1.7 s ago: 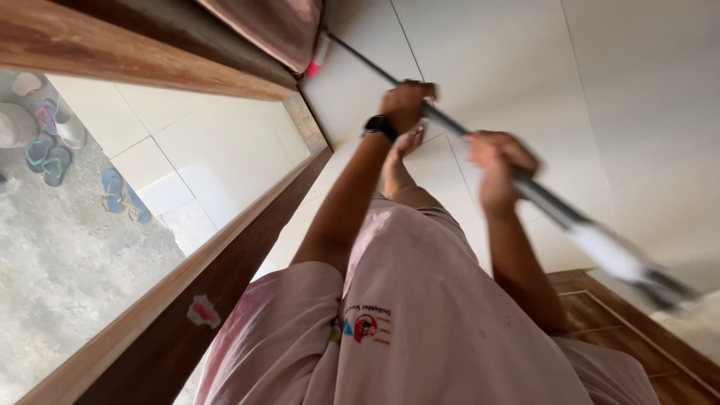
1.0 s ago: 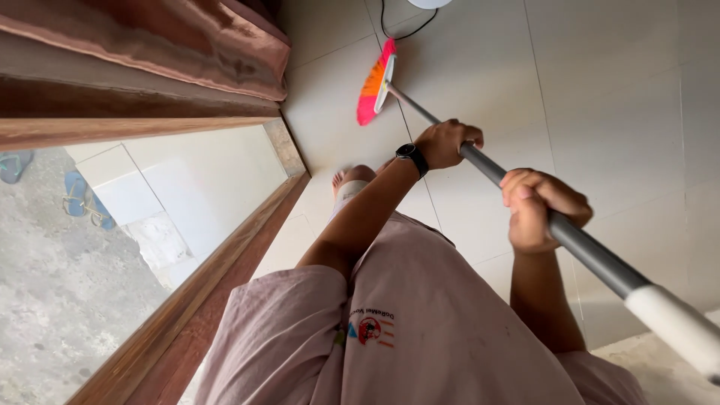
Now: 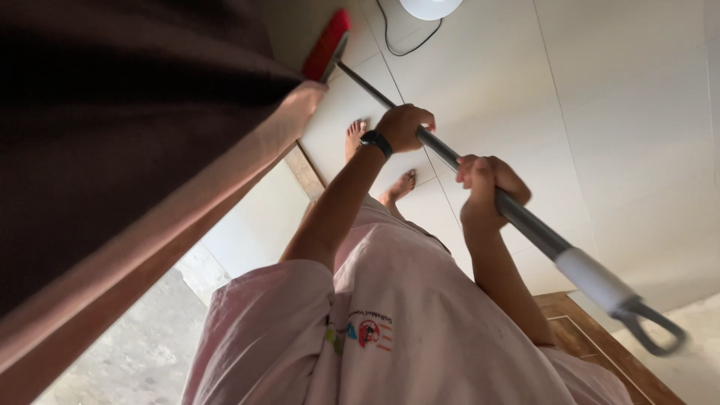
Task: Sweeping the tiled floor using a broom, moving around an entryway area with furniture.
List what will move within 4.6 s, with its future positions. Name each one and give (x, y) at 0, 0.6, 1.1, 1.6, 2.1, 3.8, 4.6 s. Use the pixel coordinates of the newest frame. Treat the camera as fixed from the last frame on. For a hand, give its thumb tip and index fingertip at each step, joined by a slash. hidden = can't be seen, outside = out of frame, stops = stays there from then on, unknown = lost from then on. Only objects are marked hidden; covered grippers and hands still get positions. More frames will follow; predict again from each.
broom with pink and orange bristles: (439, 147) (378, 63) (442, 101) (433, 111) (463, 176) (472, 212) (485, 238)
left hand: (422, 138)/(428, 133) (373, 41)/(367, 28) (437, 91)/(421, 95) (427, 95)/(408, 96) (445, 169)/(439, 166) (456, 188)/(463, 186) (472, 238)/(465, 213)
right hand: (483, 163)/(475, 190) (403, 71)/(393, 80) (486, 101)/(470, 127) (475, 137)/(466, 157) (513, 190)/(504, 223) (506, 257)/(514, 278) (692, 285)/(659, 303)

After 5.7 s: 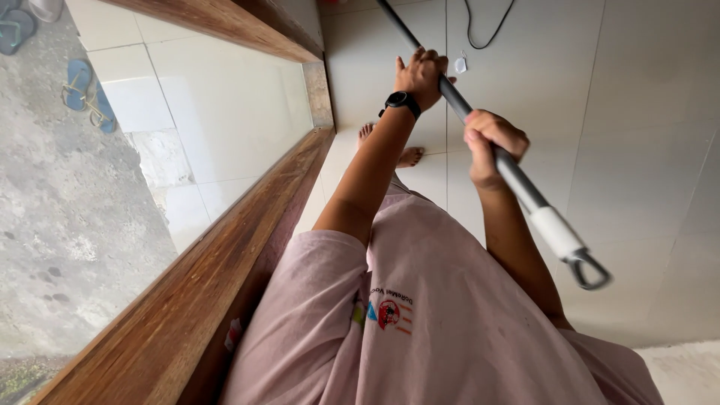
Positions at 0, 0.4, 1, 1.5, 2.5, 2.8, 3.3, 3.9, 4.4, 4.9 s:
broom with pink and orange bristles: (456, 100) (505, 134) (528, 178) (531, 183) (568, 202) (572, 188) (565, 191) (559, 122) (519, 57) outside
left hand: (451, 78)/(442, 67) (492, 111)/(476, 114) (516, 159)/(505, 161) (515, 157)/(500, 154) (527, 173)/(517, 172) (537, 162)/(530, 160) (536, 181)/(527, 173) (512, 99)/(510, 93) (490, 65)/(474, 52) outside
right hand: (472, 130)/(477, 144) (551, 166)/(555, 178) (588, 212)/(582, 218) (586, 226)/(576, 239) (642, 249)/(628, 272) (642, 229)/(623, 250) (622, 223)/(606, 237) (645, 178)/(612, 196) (579, 72)/(566, 77) outside

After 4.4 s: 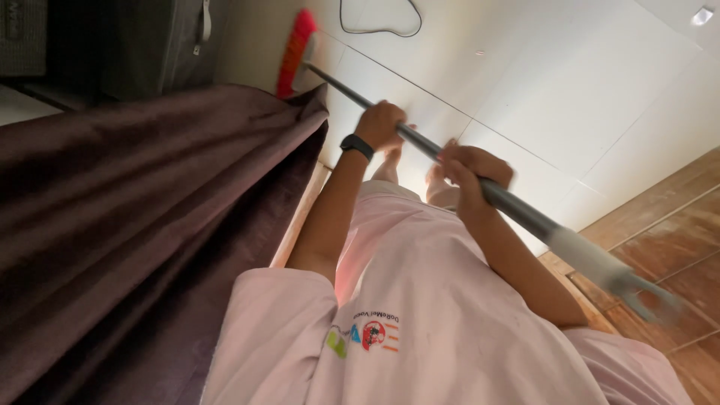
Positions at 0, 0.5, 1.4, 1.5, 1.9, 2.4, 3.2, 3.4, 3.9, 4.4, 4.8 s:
broom with pink and orange bristles: (419, 141) (326, 97) (474, 160) (496, 169) (571, 193) (573, 208) (591, 218) (616, 226) (612, 261) (610, 347) (611, 316)
left hand: (413, 128)/(395, 134) (322, 78)/(312, 86) (468, 147)/(440, 149) (490, 158)/(462, 156) (561, 188)/(534, 171) (563, 190)/(535, 184) (569, 189)/(562, 189) (601, 185)/(587, 178) (589, 227)/(573, 220) (565, 315)/(562, 296) (575, 285)/(564, 272)
right hand: (455, 163)/(450, 174) (343, 121)/(353, 130) (523, 186)/(531, 209) (559, 201)/(561, 235) (631, 248)/(617, 279) (624, 248)/(620, 277) (610, 286)/(627, 299) (635, 298)/(644, 310) (666, 319)/(662, 338) outside (691, 393)/(655, 400)

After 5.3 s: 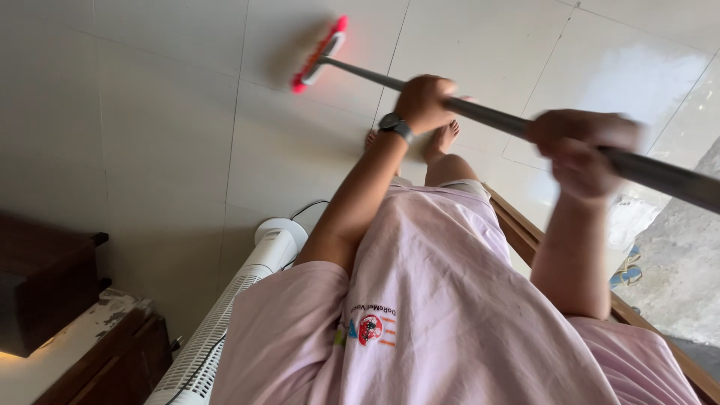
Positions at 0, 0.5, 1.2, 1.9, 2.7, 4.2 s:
broom with pink and orange bristles: (486, 116) (482, 95) (657, 13) outside outside outside
left hand: (473, 100)/(438, 106) (472, 75)/(458, 88) (633, 31)/(587, 44) outside outside outside
right hand: (578, 142)/(577, 169) (539, 113)/(550, 132) outside outside outside outside

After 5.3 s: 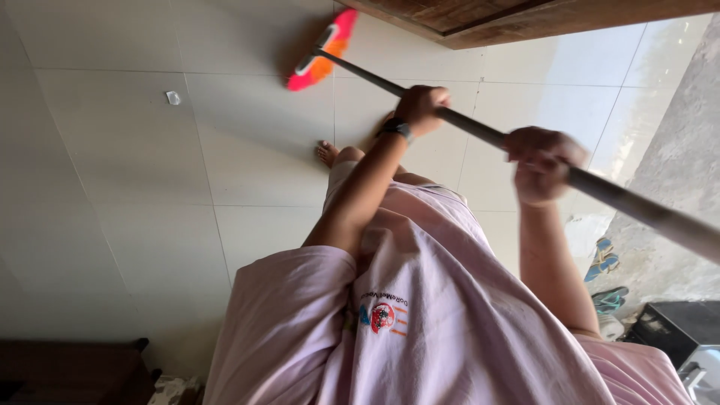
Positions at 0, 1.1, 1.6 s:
broom with pink and orange bristles: (472, 127) (345, 65) (235, 52)
left hand: (445, 106)/(445, 107) (360, 43)/(354, 48) (259, 23)/(255, 42)
right hand: (562, 165)/(541, 164) (337, 77)/(365, 88) (186, 62)/(226, 74)

